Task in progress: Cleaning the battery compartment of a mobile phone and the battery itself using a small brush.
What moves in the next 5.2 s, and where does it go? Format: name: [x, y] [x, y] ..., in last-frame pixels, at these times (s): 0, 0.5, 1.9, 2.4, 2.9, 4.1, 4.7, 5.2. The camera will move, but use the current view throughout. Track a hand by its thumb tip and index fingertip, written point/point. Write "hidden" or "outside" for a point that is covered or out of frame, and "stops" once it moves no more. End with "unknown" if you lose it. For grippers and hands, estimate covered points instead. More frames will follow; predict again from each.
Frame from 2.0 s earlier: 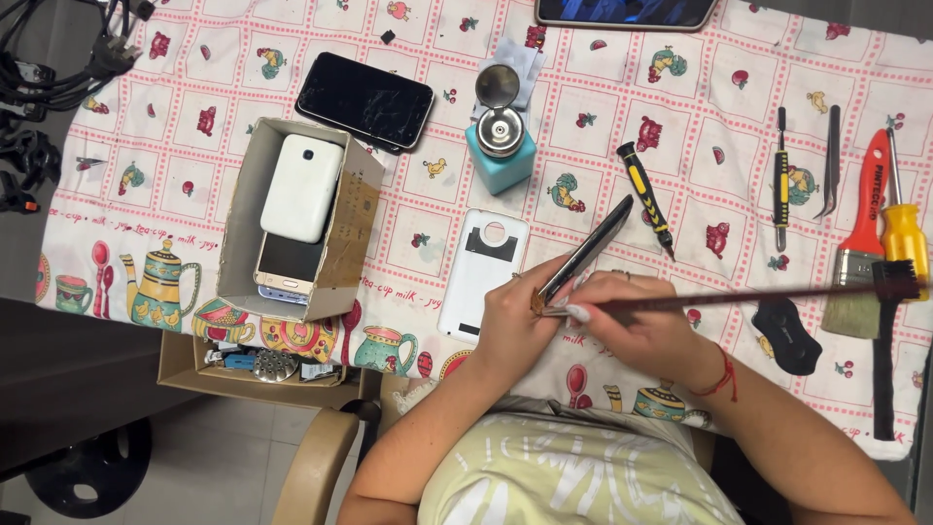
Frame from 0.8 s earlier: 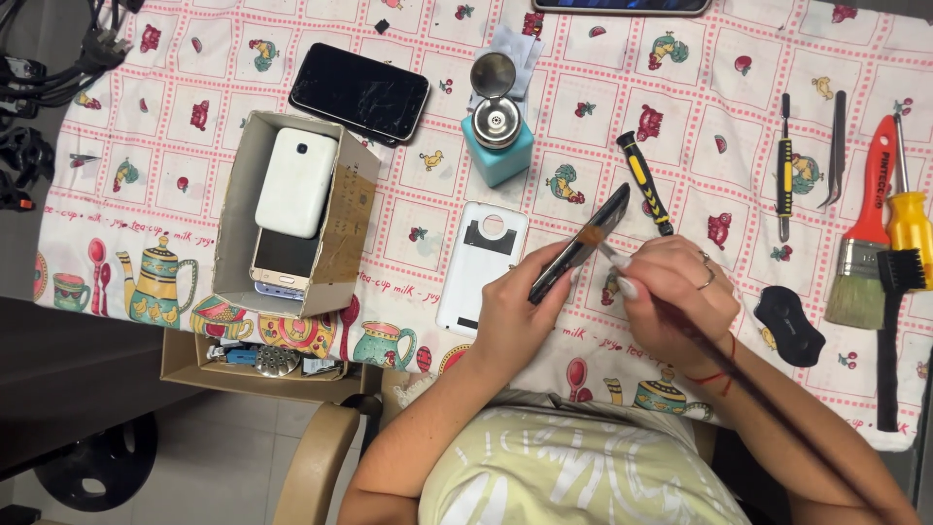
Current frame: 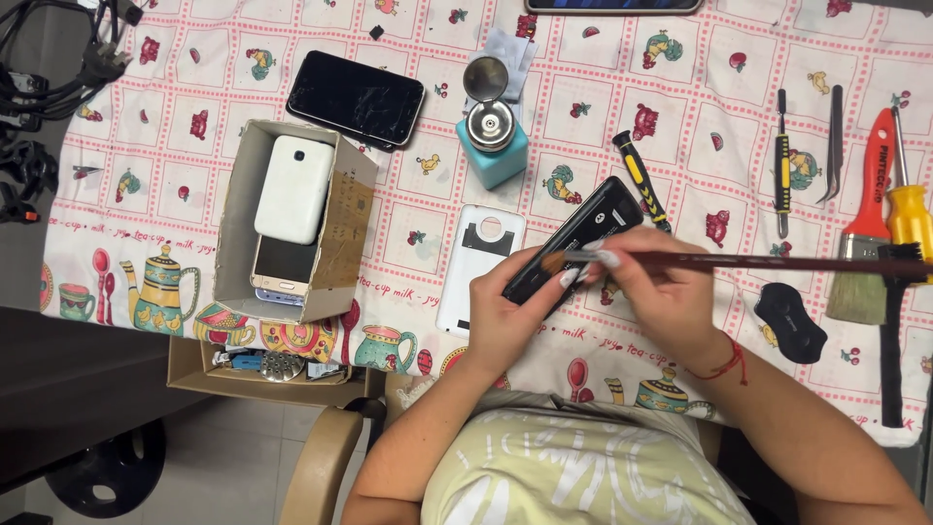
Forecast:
black phone with exposed battery: [573, 241] [574, 248] [584, 259] [574, 249] [561, 241] [556, 233] [558, 237] [557, 226]
thin long maroon-handled paintbrush: [736, 262] [706, 357] [790, 201] [804, 175] [782, 271] [755, 269] [746, 309] [738, 256]
left hand: [568, 275]/[558, 250] [561, 273]/[550, 257] [563, 282]/[557, 257] [555, 271]/[549, 253] [529, 254]/[529, 239] [520, 248]/[526, 234] [527, 253]/[532, 236] [522, 250]/[532, 229]
right hand: [604, 254]/[596, 252] [630, 260]/[627, 257] [717, 182]/[692, 197] [719, 196]/[707, 239] [699, 222]/[682, 230] [625, 244]/[623, 238] [641, 252]/[626, 248] [600, 289]/[592, 306]

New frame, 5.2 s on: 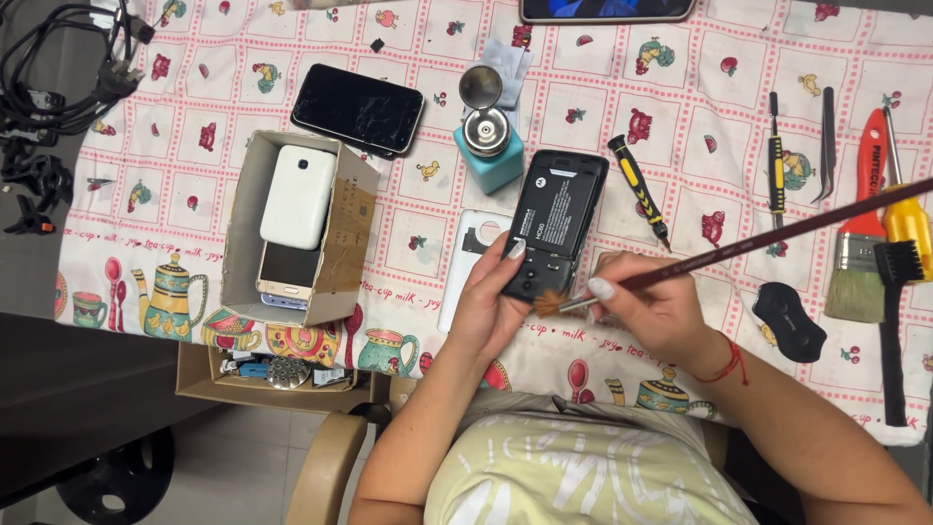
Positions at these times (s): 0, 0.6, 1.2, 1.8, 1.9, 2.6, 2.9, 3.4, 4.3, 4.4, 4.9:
black phone with exposed battery: [554, 227] [573, 249] [534, 244] [540, 241] [537, 239] [536, 237] [545, 244] [549, 245] [594, 274] [589, 274] [579, 291]
thin long maroon-handled paintbrush: [729, 252] [754, 278] [760, 305] [739, 310] [740, 289] [750, 317] [752, 300] [763, 276] [789, 262] [774, 271] [717, 270]
left hand: [520, 251]/[530, 231] [555, 299]/[568, 248] [526, 266]/[548, 249] [526, 266]/[547, 250] [524, 268]/[545, 250] [534, 273]/[557, 251] [545, 286]/[567, 260] [548, 285]/[569, 258] [573, 296]/[569, 281] [571, 295]/[565, 281] [573, 299]/[567, 290]
right hand: [596, 287]/[588, 305] [661, 267]/[645, 288] [706, 273]/[686, 269] [622, 302]/[610, 321] [638, 285]/[625, 304] [657, 299]/[632, 310] [660, 262]/[651, 268] [661, 248]/[654, 266] [761, 238]/[744, 227] [729, 242]/[718, 235] [634, 297]/[614, 298]

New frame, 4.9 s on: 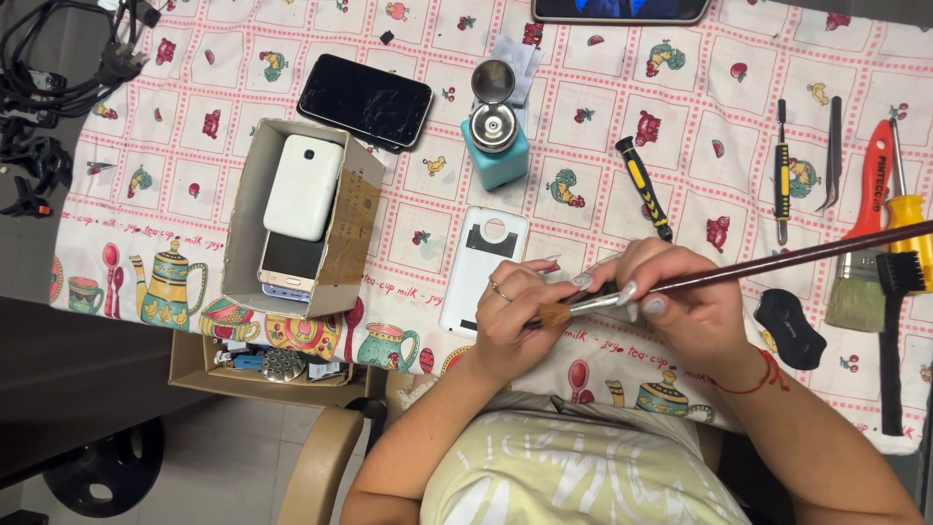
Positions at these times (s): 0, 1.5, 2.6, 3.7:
black phone with exposed battery: [586, 290] [585, 270] [593, 310] [591, 311]
thin long maroon-handled paintbrush: [729, 273] [742, 256] [730, 159] [738, 135]
white phone back cover: [480, 271] [480, 271] [480, 271] [501, 292]
left hand: [580, 298]/[574, 289] [570, 287]/[561, 273] [609, 270]/[615, 235] [521, 289]/[493, 248]
right hand: [643, 298]/[623, 298] [640, 252]/[650, 263] [709, 181]/[744, 164] [745, 169]/[739, 156]

